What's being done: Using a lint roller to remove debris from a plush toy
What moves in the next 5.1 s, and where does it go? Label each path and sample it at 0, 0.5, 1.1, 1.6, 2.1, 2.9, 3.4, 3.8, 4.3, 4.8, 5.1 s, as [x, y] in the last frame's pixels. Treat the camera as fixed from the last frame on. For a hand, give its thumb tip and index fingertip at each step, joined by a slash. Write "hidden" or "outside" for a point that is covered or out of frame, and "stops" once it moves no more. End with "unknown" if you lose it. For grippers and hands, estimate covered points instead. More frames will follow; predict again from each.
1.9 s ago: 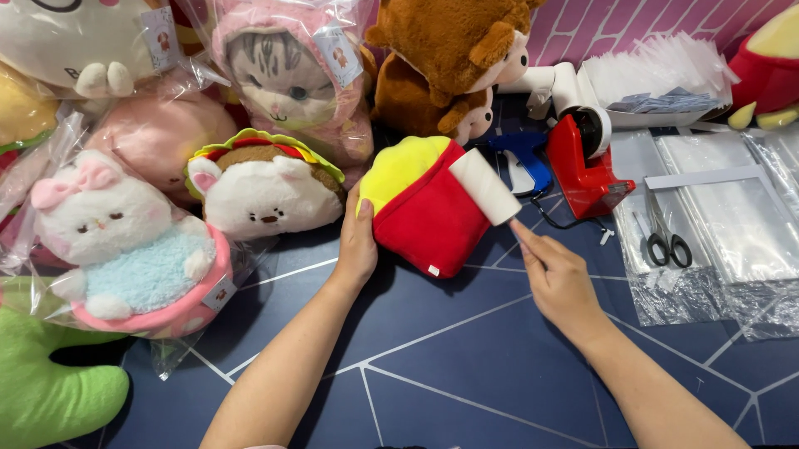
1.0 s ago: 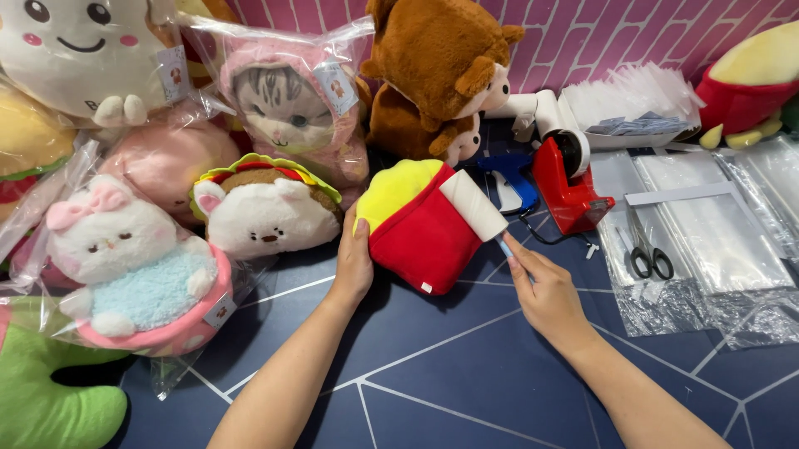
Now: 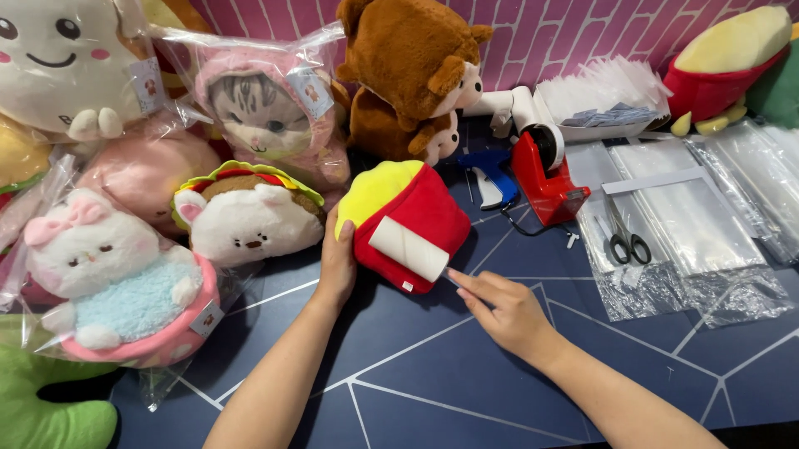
white lint roller with blue handle: [413, 251] [408, 253] [461, 201] [474, 197] [464, 204] [415, 256] [423, 255] [421, 262] [441, 243] [471, 213] [424, 261]
left hand: [346, 219]/[348, 195] [357, 222]/[351, 196] [358, 223]/[353, 197] [358, 225]/[358, 199] [357, 225]/[356, 197] [355, 222]/[354, 199] [365, 223]/[355, 197] [368, 220]/[354, 193] [373, 226]/[361, 196] [374, 229]/[360, 197] [361, 223]/[358, 197]
right hand: [463, 292]/[449, 275] [456, 295]/[444, 279] [498, 250]/[486, 228] [505, 249]/[493, 228] [502, 252]/[488, 231] [468, 295]/[454, 277] [471, 289]/[477, 288] [461, 299]/[470, 296] [479, 282]/[491, 286] [500, 256]/[507, 265] [467, 297]/[476, 300]

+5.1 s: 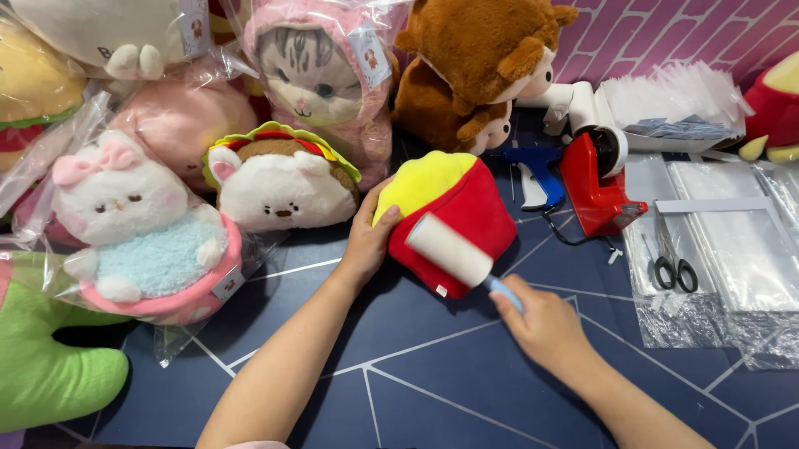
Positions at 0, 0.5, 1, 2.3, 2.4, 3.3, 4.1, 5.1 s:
red and yellow french fries plush: [444, 221] [435, 216] [468, 220] [458, 211] [457, 209] [451, 209] [451, 202] [455, 200]
white lint roller with blue handle: [454, 252] [487, 222] [550, 180] [539, 178] [502, 212] [530, 186] [481, 221] [536, 175]
left hand: [397, 204]/[395, 176] [409, 232]/[393, 176] [456, 283]/[409, 200] [447, 268]/[425, 197] [447, 266]/[422, 198] [448, 265]/[422, 198] [450, 257]/[421, 195] [452, 252]/[429, 197]
right hand: [496, 296]/[503, 299] [515, 276]/[522, 278] [561, 249]/[574, 230] [555, 254]/[562, 230] [533, 281]/[542, 259] [546, 261]/[551, 230] [522, 278]/[521, 250] [547, 251]/[553, 224]

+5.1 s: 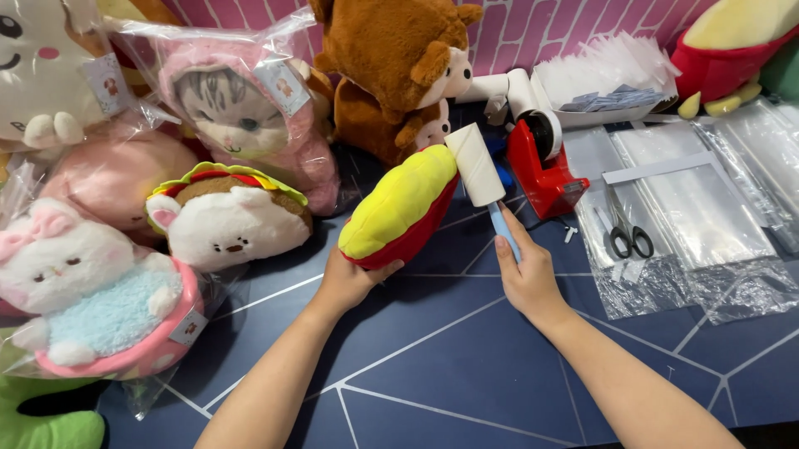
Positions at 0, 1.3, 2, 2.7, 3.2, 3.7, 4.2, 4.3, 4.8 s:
white lint roller with blue handle: [477, 170] [481, 194] [415, 271] [432, 246] [463, 206] [437, 227] [434, 241] [431, 245] [421, 246]
left hand: [405, 259]/[376, 210] [404, 262]/[371, 205] [399, 261]/[372, 205] [403, 260]/[370, 204] [392, 256]/[356, 202] [391, 257]/[365, 205] stops
right hand: [500, 243]/[502, 215] [508, 251]/[502, 236] [465, 285]/[462, 278] [475, 270]/[473, 269] [489, 259]/[475, 261] [471, 266]/[469, 248] [474, 276]/[470, 258] [473, 279]/[471, 259] [467, 284]/[461, 262]

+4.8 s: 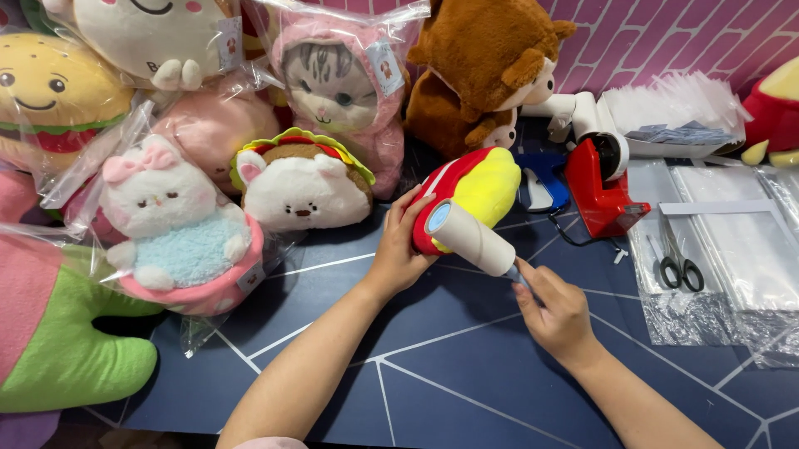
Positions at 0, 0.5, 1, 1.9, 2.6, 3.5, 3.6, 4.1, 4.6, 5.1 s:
red and yellow french fries plush: [466, 200] [466, 203] [464, 216] [458, 218] [439, 204] [438, 214] [438, 211] [442, 209] [441, 211] [440, 218]
white lint roller with blue handle: [474, 241] [481, 233] [537, 192] [527, 193] [475, 224] [442, 257] [443, 256] [443, 250] [432, 265] [515, 203]
left hand: [443, 249]/[435, 194] [442, 248]/[434, 200] [454, 266]/[434, 206] [450, 260]/[430, 213] [413, 216]/[423, 202] [383, 202]/[426, 202] [384, 204]/[431, 208] [388, 201]/[433, 199] [385, 199]/[430, 204] [363, 197]/[420, 203]
right hand: [515, 283]/[512, 262] [517, 280]/[515, 260] [555, 255]/[550, 238] [545, 245]/[542, 232] [512, 277]/[510, 256] [488, 300]/[484, 278] [490, 296]/[485, 273] [487, 293]/[483, 270] [480, 301]/[473, 280] [532, 255]/[531, 244]

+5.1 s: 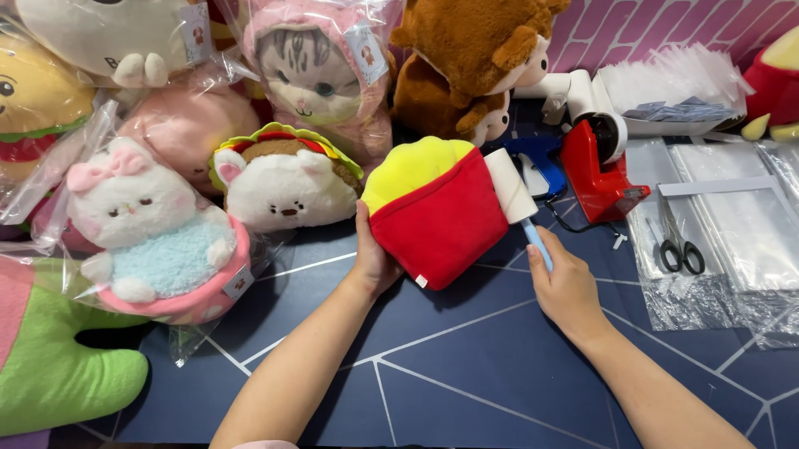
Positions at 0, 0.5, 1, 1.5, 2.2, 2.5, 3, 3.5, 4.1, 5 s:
white lint roller with blue handle: [512, 191] [486, 209] [505, 193] [509, 196] [438, 255] [515, 190] [523, 189] [506, 197] [518, 195] [473, 226]
left hand: [353, 193]/[413, 196] [360, 187]/[419, 194] [370, 190]/[419, 192] [389, 191]/[420, 195] [378, 192]/[420, 193] [388, 190]/[420, 193] [400, 205]/[419, 197] [395, 196]/[417, 192] [367, 191]/[416, 193] [359, 187]/[414, 191]
right hand: [531, 245]/[529, 233] [517, 262]/[517, 243] [530, 246]/[528, 258] [533, 247]/[541, 259] [485, 293]/[496, 301] [539, 241]/[543, 253] [549, 241]/[552, 259] [531, 247]/[536, 261] [533, 252]/[544, 270] [505, 280]/[521, 285]

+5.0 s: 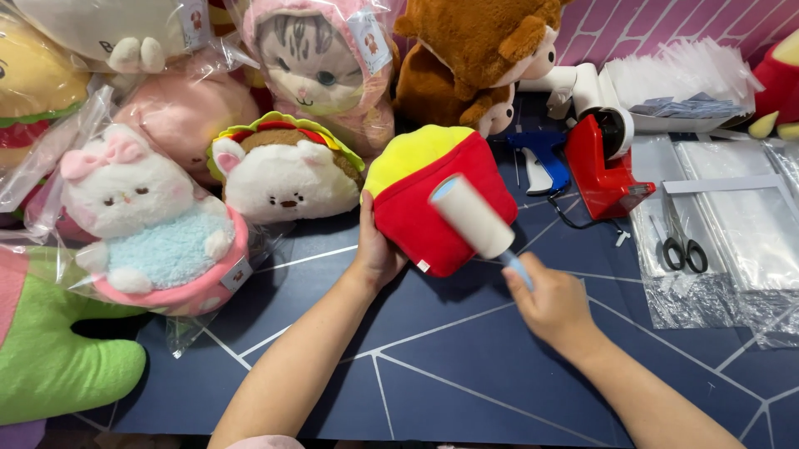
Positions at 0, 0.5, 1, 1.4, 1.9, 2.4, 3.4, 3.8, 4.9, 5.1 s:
red and yellow french fries plush: [439, 200] [436, 194] [439, 196] [444, 202] [445, 210] [445, 207] [455, 214] [455, 208] [456, 188] [458, 198]
white lint roller with blue handle: [476, 221] [441, 256] [453, 238] [528, 181] [530, 184] [511, 189] [485, 206] [528, 174] [539, 164] [537, 163]
left hand: [361, 180]/[416, 185] [370, 182]/[414, 182] [378, 182]/[423, 185] [385, 183]/[423, 187] [379, 185]/[422, 189] [390, 192]/[422, 186] [451, 243]/[438, 198] [439, 225]/[416, 189] [442, 230]/[391, 159] [447, 249]/[403, 172]
right hand: [506, 276]/[522, 281] [487, 295]/[505, 300] [488, 285]/[508, 293] [549, 233]/[558, 255] [546, 236]/[558, 259] [532, 242]/[538, 260] [522, 253]/[517, 241] [550, 231]/[548, 229] [557, 222]/[558, 212] [556, 224]/[556, 215]

